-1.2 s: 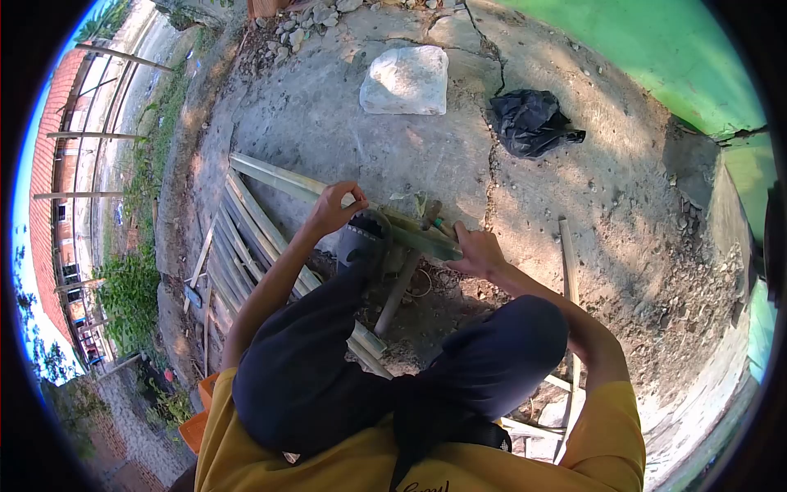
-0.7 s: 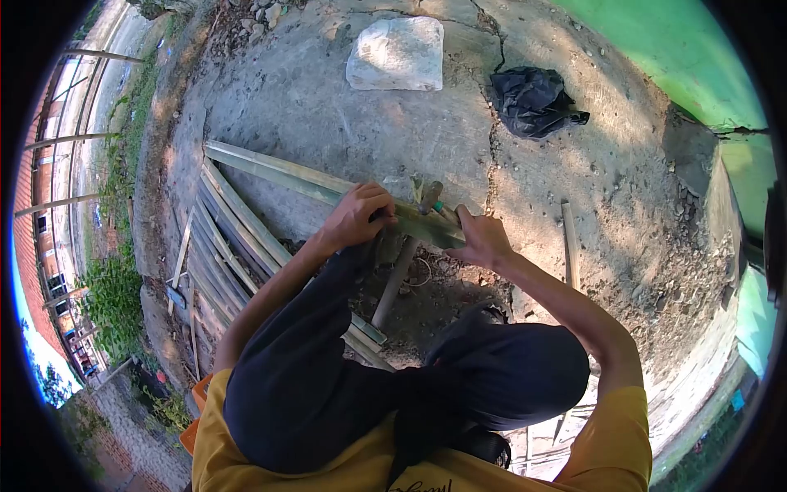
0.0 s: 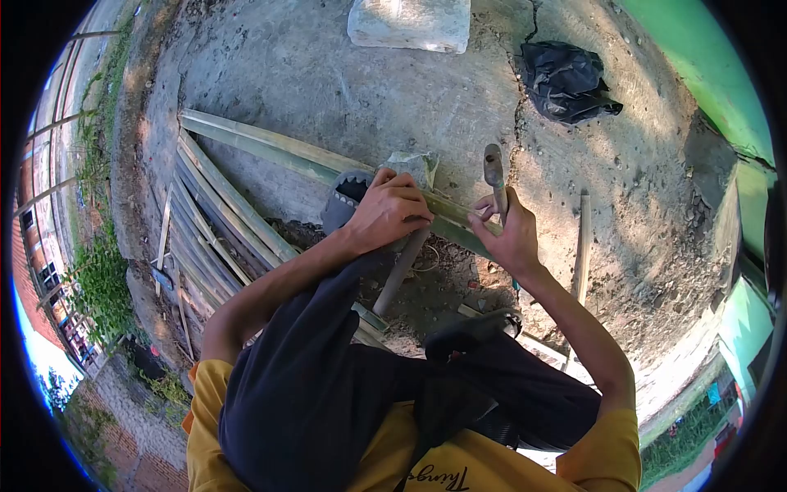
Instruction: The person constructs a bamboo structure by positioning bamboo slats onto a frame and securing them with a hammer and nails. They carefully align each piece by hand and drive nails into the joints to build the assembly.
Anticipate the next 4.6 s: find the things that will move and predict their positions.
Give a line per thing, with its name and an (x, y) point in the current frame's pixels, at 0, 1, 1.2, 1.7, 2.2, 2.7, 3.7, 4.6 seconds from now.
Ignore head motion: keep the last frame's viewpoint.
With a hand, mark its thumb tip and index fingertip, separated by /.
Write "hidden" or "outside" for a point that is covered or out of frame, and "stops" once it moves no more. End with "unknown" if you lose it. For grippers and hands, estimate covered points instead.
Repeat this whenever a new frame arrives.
hammer with teal-banded handle: (500, 199) (463, 196) (462, 198) (461, 197) (461, 199) (469, 196) (478, 205) (448, 191)
left hand: (424, 221)/(425, 213) (428, 219)/(435, 211) (430, 215)/(435, 209) (429, 223)/(434, 217) (433, 219)/(437, 214) (431, 221)/(434, 212) (416, 221)/(431, 189) (415, 219)/(425, 196)
right hand: (470, 216)/(489, 196) (451, 235)/(469, 200) (450, 234)/(470, 201) (450, 234)/(470, 201) (450, 234)/(471, 201) (440, 216)/(458, 198) (452, 228)/(468, 209) (435, 221)/(447, 195)

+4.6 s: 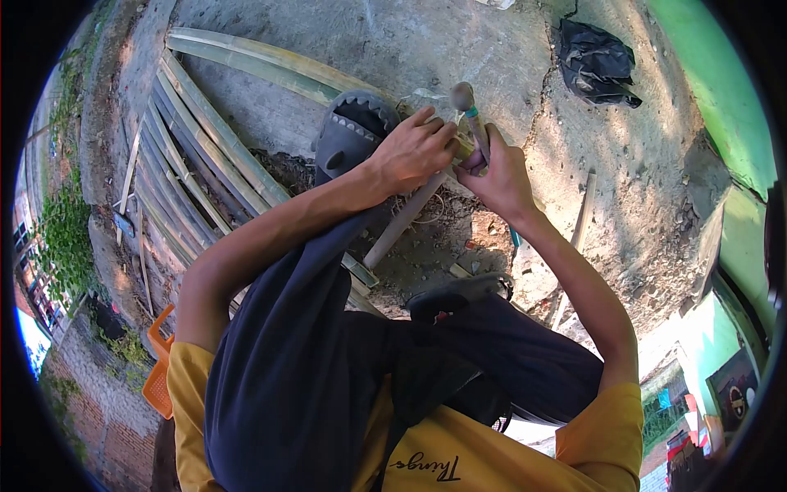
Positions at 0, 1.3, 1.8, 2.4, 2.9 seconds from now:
hammer with teal-banded handle: (480, 135) (475, 136) (465, 145) (493, 218) (485, 215)
left hand: (433, 160)/(452, 136) (437, 169)/(448, 145) (444, 169)/(453, 162) (443, 166)/(447, 161) (444, 166)/(445, 163)
right hand: (461, 165)/(477, 139) (456, 169)/(471, 143) (454, 171)/(466, 141) (489, 220)/(488, 199) (480, 223)/(483, 203)

